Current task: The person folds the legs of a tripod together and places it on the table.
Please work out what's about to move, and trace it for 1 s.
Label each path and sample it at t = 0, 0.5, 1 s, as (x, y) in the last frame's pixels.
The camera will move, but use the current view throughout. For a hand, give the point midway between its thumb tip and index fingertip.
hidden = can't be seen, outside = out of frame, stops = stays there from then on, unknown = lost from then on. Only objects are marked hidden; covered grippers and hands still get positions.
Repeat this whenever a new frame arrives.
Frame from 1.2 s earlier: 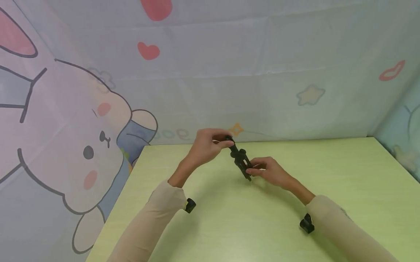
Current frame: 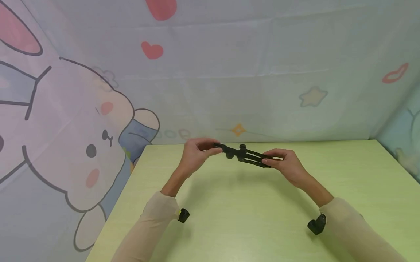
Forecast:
black mini tripod: (242, 155) (246, 162) (247, 170)
left hand: (219, 146) (221, 161) (226, 169)
right hand: (258, 157) (262, 158) (262, 165)

